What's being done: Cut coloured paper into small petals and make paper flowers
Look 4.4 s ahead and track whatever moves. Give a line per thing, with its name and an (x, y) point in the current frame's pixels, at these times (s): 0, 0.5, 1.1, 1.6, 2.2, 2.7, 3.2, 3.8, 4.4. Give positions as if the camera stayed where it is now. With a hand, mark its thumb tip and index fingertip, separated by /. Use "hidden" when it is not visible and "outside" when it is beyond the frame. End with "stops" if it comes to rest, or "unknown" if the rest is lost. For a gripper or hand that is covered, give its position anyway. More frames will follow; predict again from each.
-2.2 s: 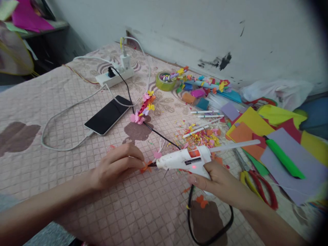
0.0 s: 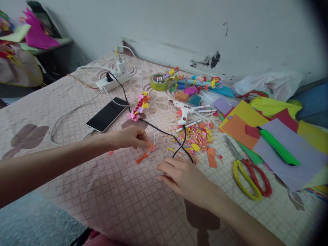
orange paper flower cutout: (146, 154) (147, 154) (149, 152) (156, 141) (146, 135) (155, 142) (154, 145) (151, 149) (153, 152)
left hand: (152, 147)/(148, 147) (147, 155)/(146, 156) (149, 151)/(146, 151) (157, 141)/(153, 140) (147, 135)/(142, 137) (154, 143)/(151, 142) (152, 145)/(151, 144) (149, 149)/(148, 147) (153, 152)/(149, 151)
right hand: (160, 177)/(161, 177) (159, 180)/(161, 179) (159, 180)/(161, 179) (159, 180)/(161, 179) (161, 132)/(157, 133) (163, 130)/(163, 131) (164, 141)/(148, 130) (159, 146)/(156, 148) (165, 137)/(168, 141)

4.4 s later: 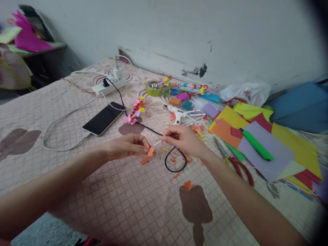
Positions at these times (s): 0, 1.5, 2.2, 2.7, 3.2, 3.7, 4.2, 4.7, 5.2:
white string loop with paper flowers: (151, 152) (161, 136) (161, 137) (162, 137) (163, 139) (164, 139) (163, 144) (171, 183) (173, 196)
orange paper flower cutout: (151, 152) (166, 134) (167, 135) (166, 135) (166, 137) (167, 137) hidden hidden hidden
orange paper flower cutout: (188, 185) (188, 185) (188, 185) (188, 185) (188, 185) (188, 185) (188, 185) (188, 185) (193, 192)
left hand: (151, 152)/(147, 151) (164, 134)/(160, 133) (166, 135)/(161, 135) (166, 135)/(160, 135) (170, 135)/(164, 133) (168, 140)/(165, 135) (165, 142)/(163, 141) (161, 189)/(175, 196) (160, 207)/(175, 218)
right hand: (162, 138)/(165, 142) (164, 127)/(173, 133) (166, 127)/(172, 134) (167, 128)/(176, 134) (166, 130)/(175, 137) (167, 132)/(175, 138) (166, 145)/(173, 150) (201, 192)/(195, 192) (208, 192)/(204, 192)

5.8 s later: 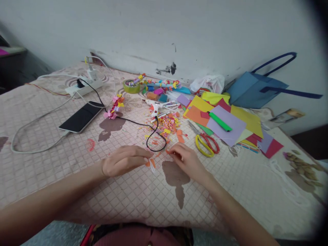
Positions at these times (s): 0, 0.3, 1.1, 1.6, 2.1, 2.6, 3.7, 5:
orange paper flower cutout: (169, 152) (164, 144) (153, 166) (152, 167) (150, 168) hidden hidden hidden
right hand: (172, 155)/(169, 156) (168, 146)/(167, 145) (161, 165)/(152, 170) (163, 164)/(151, 171) (160, 166)/(149, 171) (160, 166)/(149, 171) (153, 169)/(150, 167) (158, 163)/(152, 165)

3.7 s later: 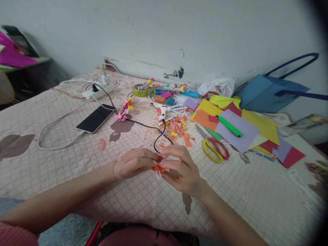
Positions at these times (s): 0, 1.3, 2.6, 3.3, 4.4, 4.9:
white string loop with paper flowers: (158, 169) (158, 166) (158, 165) (159, 166) (159, 163) (159, 159)
left hand: (153, 171)/(158, 168) (153, 167)/(156, 166) (154, 167)/(153, 168) (153, 168)/(160, 165) (155, 163)/(157, 161) (156, 161)/(158, 153)
right hand: (162, 171)/(160, 168) (167, 165)/(161, 166) (166, 167)/(160, 162) (166, 166)/(160, 165) (162, 172)/(158, 163) (163, 167)/(162, 154)

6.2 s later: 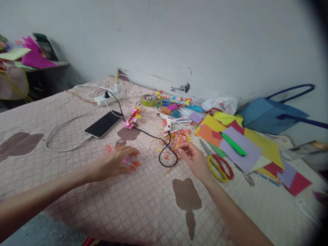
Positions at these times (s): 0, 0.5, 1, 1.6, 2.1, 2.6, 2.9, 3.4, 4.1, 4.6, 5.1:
white hot glue gun: (168, 121) (165, 120) (177, 119) (168, 159) (158, 171) (149, 171) (149, 171) (148, 170) (152, 172) (154, 173) (162, 164)
left hand: (132, 168)/(138, 156) (132, 163)/(126, 164) (135, 158)/(133, 161) (132, 163)/(132, 166) (132, 162)/(133, 164) (132, 162)/(134, 165) (131, 163)/(133, 166) (130, 165)/(133, 166) stops
right hand: (179, 149)/(178, 148) (165, 123)/(170, 128) (178, 120)/(180, 121) (172, 174)/(173, 176) (163, 186)/(165, 193) (154, 182)/(155, 184) (154, 182)/(156, 185) (154, 181)/(155, 185) (155, 183)/(157, 184) (157, 184)/(159, 186) (162, 177)/(166, 184)

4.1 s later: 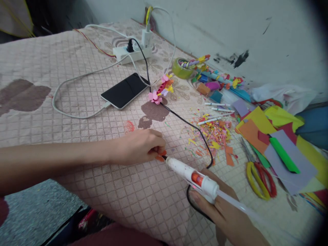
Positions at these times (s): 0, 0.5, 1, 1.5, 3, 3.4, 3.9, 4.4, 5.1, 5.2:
white hot glue gun: (195, 179) (197, 180) (211, 171) (247, 139) (202, 93) (202, 93) (206, 95) stops
white string loop with paper flowers: (160, 156) (160, 157) (160, 158) (161, 158) (162, 156) (163, 156) (215, 163) (247, 173) (251, 174) (251, 173)
left hand: (158, 154)/(161, 159) (156, 153)/(160, 161) (157, 153)/(162, 161) (155, 151)/(158, 157) (165, 159)/(160, 151) (167, 160)/(161, 155) (227, 171)/(212, 160) (255, 172)/(237, 172) (268, 185)/(241, 179) (270, 185)/(243, 181)
right hand: (193, 191)/(192, 189) (195, 192)/(194, 192) (206, 187)/(204, 194) (235, 152)/(233, 167) (198, 105)/(200, 101) (202, 105)/(204, 100) (255, 145)/(239, 148) (264, 171)/(255, 178) (273, 174)/(263, 182) (272, 174)/(263, 182)

